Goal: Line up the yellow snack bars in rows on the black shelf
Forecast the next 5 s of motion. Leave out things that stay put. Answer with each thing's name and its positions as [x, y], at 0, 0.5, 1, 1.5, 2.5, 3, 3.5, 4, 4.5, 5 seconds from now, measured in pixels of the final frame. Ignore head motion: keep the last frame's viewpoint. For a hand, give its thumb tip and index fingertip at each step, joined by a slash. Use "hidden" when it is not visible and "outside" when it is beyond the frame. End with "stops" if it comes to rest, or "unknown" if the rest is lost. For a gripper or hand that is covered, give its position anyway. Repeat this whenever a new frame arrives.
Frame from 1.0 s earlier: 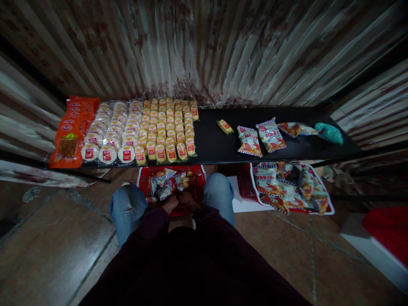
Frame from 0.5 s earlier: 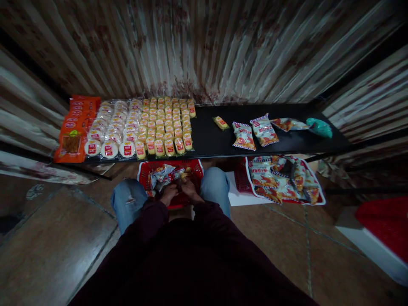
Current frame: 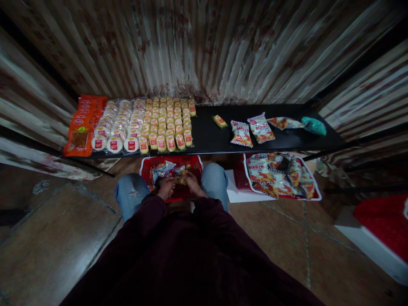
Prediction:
yellow snack bar with red label: [181, 179] [180, 180] [174, 182] [172, 188] [173, 181] [173, 180] [175, 178] [170, 180] stops
right hand: [183, 175]/[183, 173] [185, 172]/[182, 171] [184, 172]/[181, 170] [177, 182]/[176, 180] [177, 184]/[177, 185] [178, 184]/[178, 182] [179, 182]/[180, 179] [176, 184]/[175, 183] stops

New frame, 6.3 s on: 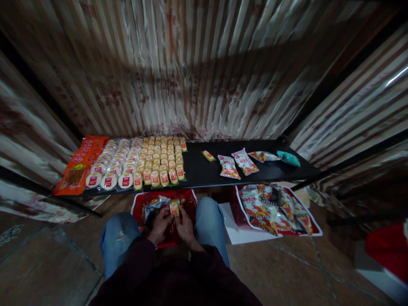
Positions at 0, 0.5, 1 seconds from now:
yellow snack bar with red label: [174, 208] [185, 192] [193, 173]
left hand: [175, 214]/[172, 210] [184, 198]/[183, 195] [188, 180]/[191, 177]
right hand: [177, 215]/[177, 207] [189, 197]/[189, 191] [196, 179]/[197, 174]

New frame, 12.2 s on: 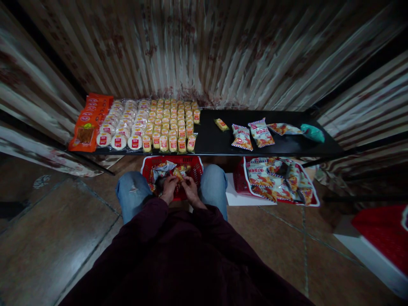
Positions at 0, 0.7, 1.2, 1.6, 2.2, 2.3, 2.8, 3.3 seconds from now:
yellow snack bar with red label: [177, 176] [177, 177] [177, 179] [178, 177] [183, 174] [184, 173] [195, 167] [204, 153]
left hand: [179, 179]/[177, 178] [179, 179]/[177, 178] [177, 179]/[176, 178] [178, 177]/[177, 178] [185, 180]/[183, 174] [185, 181]/[182, 173] [192, 177]/[193, 168] [202, 164]/[204, 156]
right hand: [181, 181]/[183, 179] [183, 181]/[180, 179] [184, 181]/[181, 178] [183, 179]/[182, 178] [185, 179]/[184, 178] [187, 179]/[186, 176] [198, 173]/[197, 166] [206, 159]/[204, 153]

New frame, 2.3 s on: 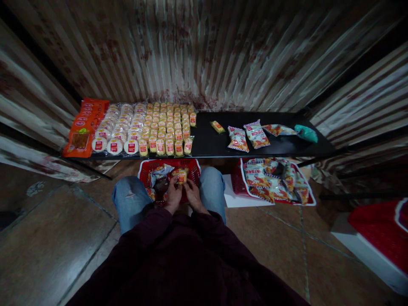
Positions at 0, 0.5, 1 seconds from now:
yellow snack bar with red label: [182, 177] [192, 170] [201, 156]
left hand: [182, 184]/[180, 177] [189, 181]/[190, 171] [199, 167]/[200, 159]
right hand: [185, 183]/[183, 180] [195, 176]/[194, 169] [203, 162]/[201, 155]

